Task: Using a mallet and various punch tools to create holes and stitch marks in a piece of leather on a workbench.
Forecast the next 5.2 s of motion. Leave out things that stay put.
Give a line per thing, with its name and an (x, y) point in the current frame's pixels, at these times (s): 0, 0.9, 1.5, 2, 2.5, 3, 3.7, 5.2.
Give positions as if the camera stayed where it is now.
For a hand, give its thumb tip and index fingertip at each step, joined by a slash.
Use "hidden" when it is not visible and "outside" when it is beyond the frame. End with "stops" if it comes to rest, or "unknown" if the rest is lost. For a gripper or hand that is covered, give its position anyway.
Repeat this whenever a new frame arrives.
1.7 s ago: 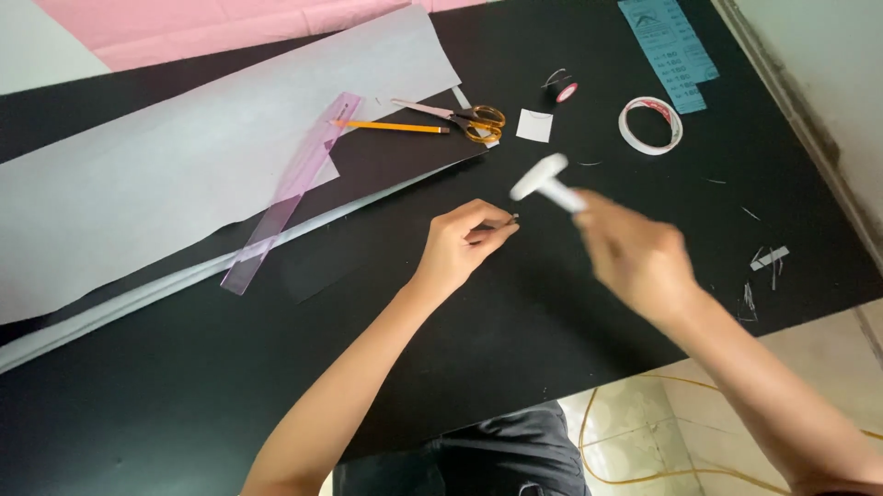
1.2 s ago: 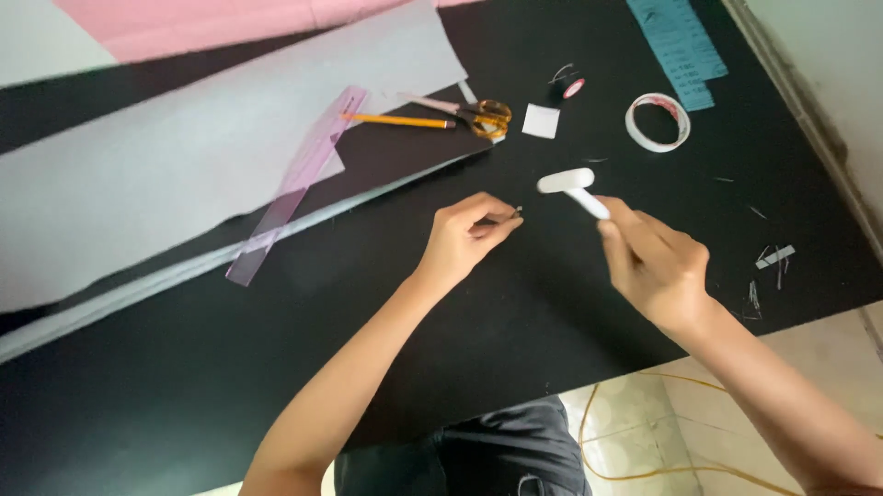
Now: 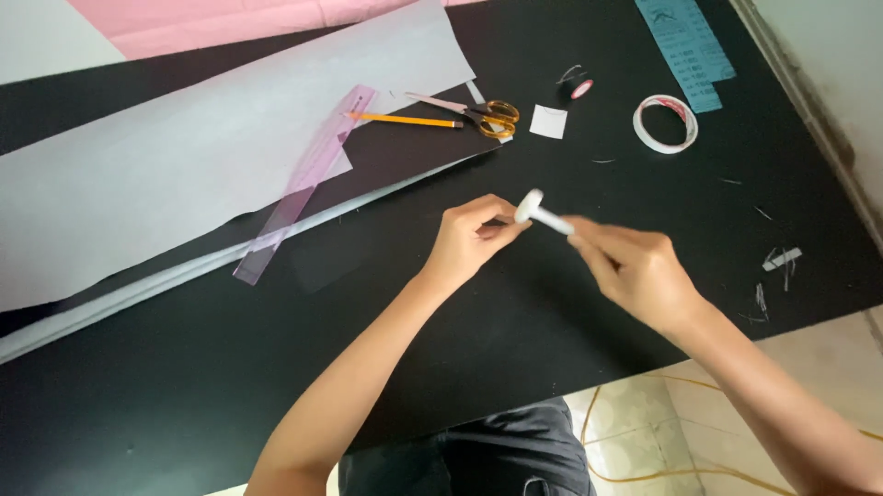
small white mallet: (556, 223) (560, 184) stops
metal stitching punch: (519, 222) (532, 222) (526, 222) (566, 202) (537, 207) (536, 211) (521, 218) (518, 210)
left hand: (525, 221)/(523, 217) (490, 209)/(500, 204) (501, 226)/(508, 229) (500, 225)/(509, 224) (499, 225)/(504, 216) (500, 224)/(505, 215) (502, 223)/(505, 216) (517, 216)/(517, 208)
right hand: (569, 239)/(565, 231) (510, 226)/(520, 236) (507, 227)/(519, 237) (552, 198)/(540, 212) (532, 198)/(527, 215) (531, 201)/(526, 216) (505, 217)/(512, 227) (498, 233)/(512, 230)

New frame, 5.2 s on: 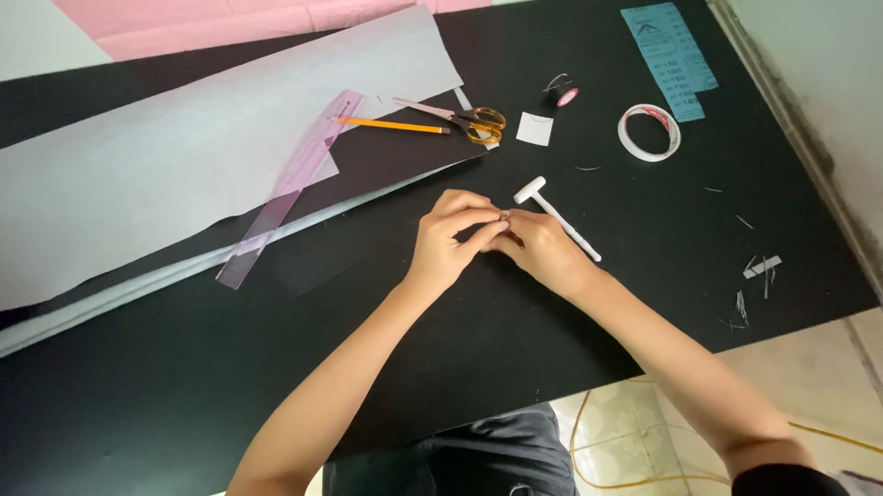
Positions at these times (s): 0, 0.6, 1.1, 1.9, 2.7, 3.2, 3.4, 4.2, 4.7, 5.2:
small white mallet: (553, 212) (572, 188) (571, 208) (541, 225) (551, 216) (565, 210) (548, 213) (575, 208) (570, 218) (537, 201)
right hand: (484, 240)/(498, 238) (579, 205)/(573, 205) (579, 226)/(573, 210) (553, 242)/(551, 230) (563, 239)/(562, 223) (575, 232)/(571, 215) (562, 234)/(558, 220) (587, 231)/(582, 217) (580, 238)/(577, 224) (538, 208)/(547, 203)

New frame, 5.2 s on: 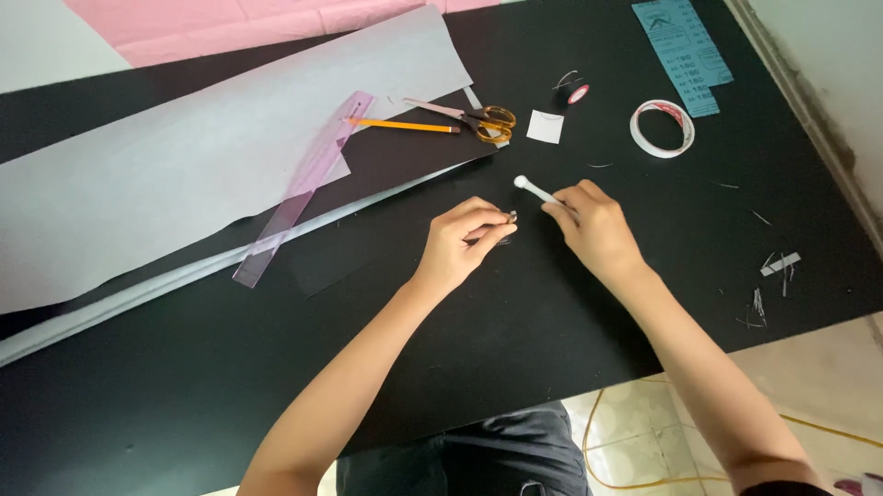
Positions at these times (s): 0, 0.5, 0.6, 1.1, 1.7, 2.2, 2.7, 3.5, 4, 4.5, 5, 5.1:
small white mallet: (548, 198) (515, 201) stops
left hand: (513, 227)/(513, 221) (510, 228)/(507, 224) (518, 235)/(508, 231) (494, 241)/(501, 233) (490, 237)/(498, 232) (482, 229)/(488, 225) (488, 241)/(492, 231) (514, 237)/(493, 232) (511, 246)/(492, 233) (504, 260)/(493, 232) (474, 245)/(498, 229) (475, 247)/(498, 229)
right hand: (549, 206)/(557, 201) (503, 238)/(501, 203) (503, 219)/(496, 218) (523, 221)/(524, 230) (519, 217)/(521, 226) (487, 231)/(498, 236) (494, 205)/(502, 217) (487, 208)/(496, 219) (490, 207)/(503, 217) (501, 198)/(509, 212) (519, 202)/(524, 216) (520, 202)/(526, 217)

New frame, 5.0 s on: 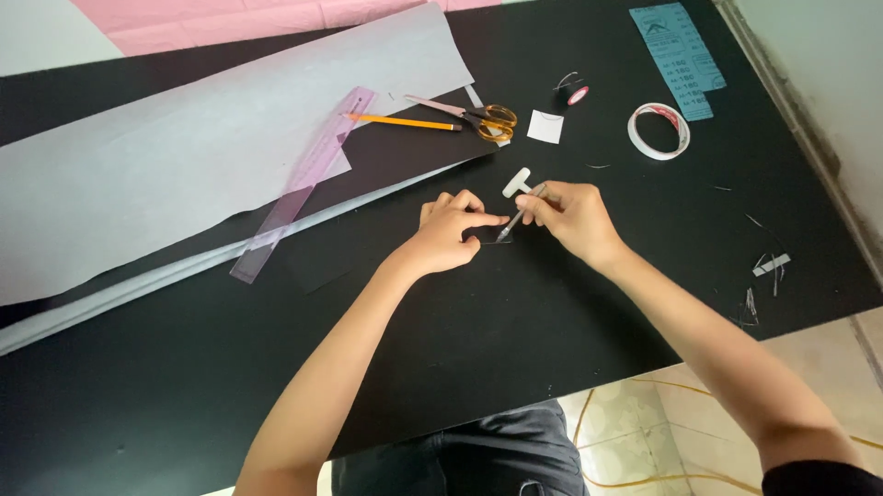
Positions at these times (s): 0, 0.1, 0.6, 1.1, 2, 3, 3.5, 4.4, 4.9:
small white mallet: (527, 190) (527, 190) (527, 190) (527, 190) (527, 190) (527, 190) (527, 190) (575, 215) (553, 226)
metal stitching punch: (519, 215) (521, 215) (516, 221) (511, 222) (511, 223) (507, 224) (498, 215) (508, 224) (507, 224)
left hand: (474, 243)/(498, 227) (475, 244)/(498, 227) (460, 231)/(491, 220) (462, 231)/(490, 220) (481, 238)/(494, 232) (474, 232)/(491, 229) (506, 233)/(502, 221) (514, 232)/(510, 233) (516, 232)/(511, 233)
right hand: (520, 200)/(525, 214) (521, 200)/(527, 216) (510, 210)/(519, 224) (503, 213)/(510, 222) (503, 217)/(510, 225) (498, 217)/(510, 233) (502, 216)/(509, 202) (590, 226)/(581, 213) (571, 242)/(566, 232)

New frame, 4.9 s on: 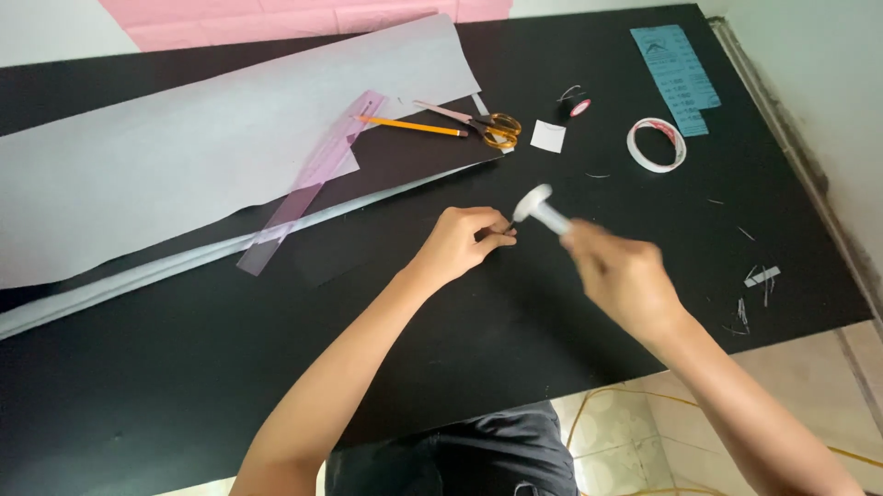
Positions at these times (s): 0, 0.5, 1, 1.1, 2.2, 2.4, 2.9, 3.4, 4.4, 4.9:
small white mallet: (556, 223) (554, 222) (550, 231) (579, 225) (596, 226) (595, 227) (560, 229) (554, 240) (590, 208) (570, 204)
right hand: (570, 246)/(565, 236) (568, 242)/(563, 244) (570, 251)/(567, 252) (587, 246)/(579, 247) (603, 247)/(585, 242) (598, 248)/(588, 249) (570, 258)/(576, 259) (564, 262)/(562, 267) (579, 227)/(593, 232) (528, 229)/(542, 196)

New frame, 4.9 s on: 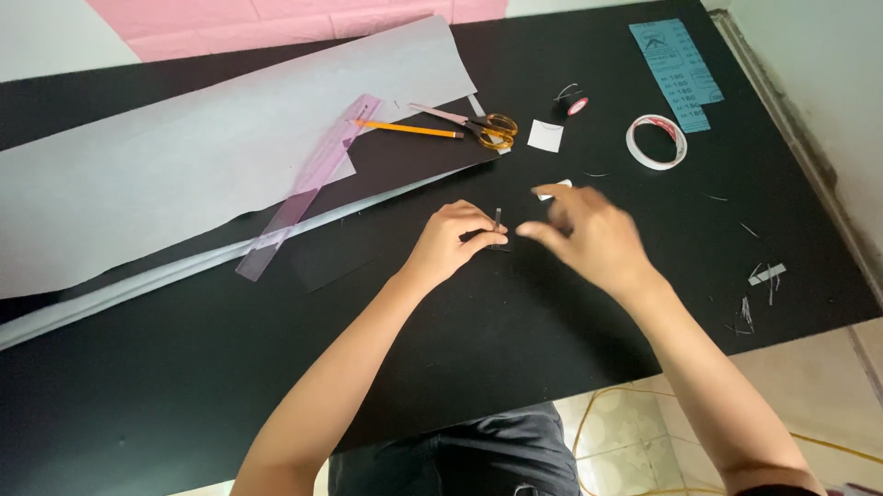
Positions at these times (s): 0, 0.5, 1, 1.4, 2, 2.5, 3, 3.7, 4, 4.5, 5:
metal stitching punch: (497, 223) (512, 233) (513, 234) (499, 237) (495, 237) (480, 223) (491, 237) (508, 257) (511, 252) (508, 243) (504, 236)
left hand: (507, 238)/(499, 237) (488, 240)/(497, 238) (489, 240)/(498, 236) (487, 237)/(493, 238) (486, 236)/(494, 237) (481, 235)/(485, 240) (470, 236)/(509, 193) (467, 234)/(504, 198) (464, 235)/(501, 200) (470, 233)/(502, 192) (472, 234)/(493, 180)
right hand: (525, 230)/(540, 197) (519, 220)/(517, 224) (525, 222)/(522, 229) (500, 227)/(499, 231) (499, 227)/(498, 232) (475, 225)/(483, 230) (495, 250)/(498, 259) (524, 261)/(516, 266) (525, 260)/(515, 263) (523, 236)/(510, 243) (518, 223)/(508, 235)

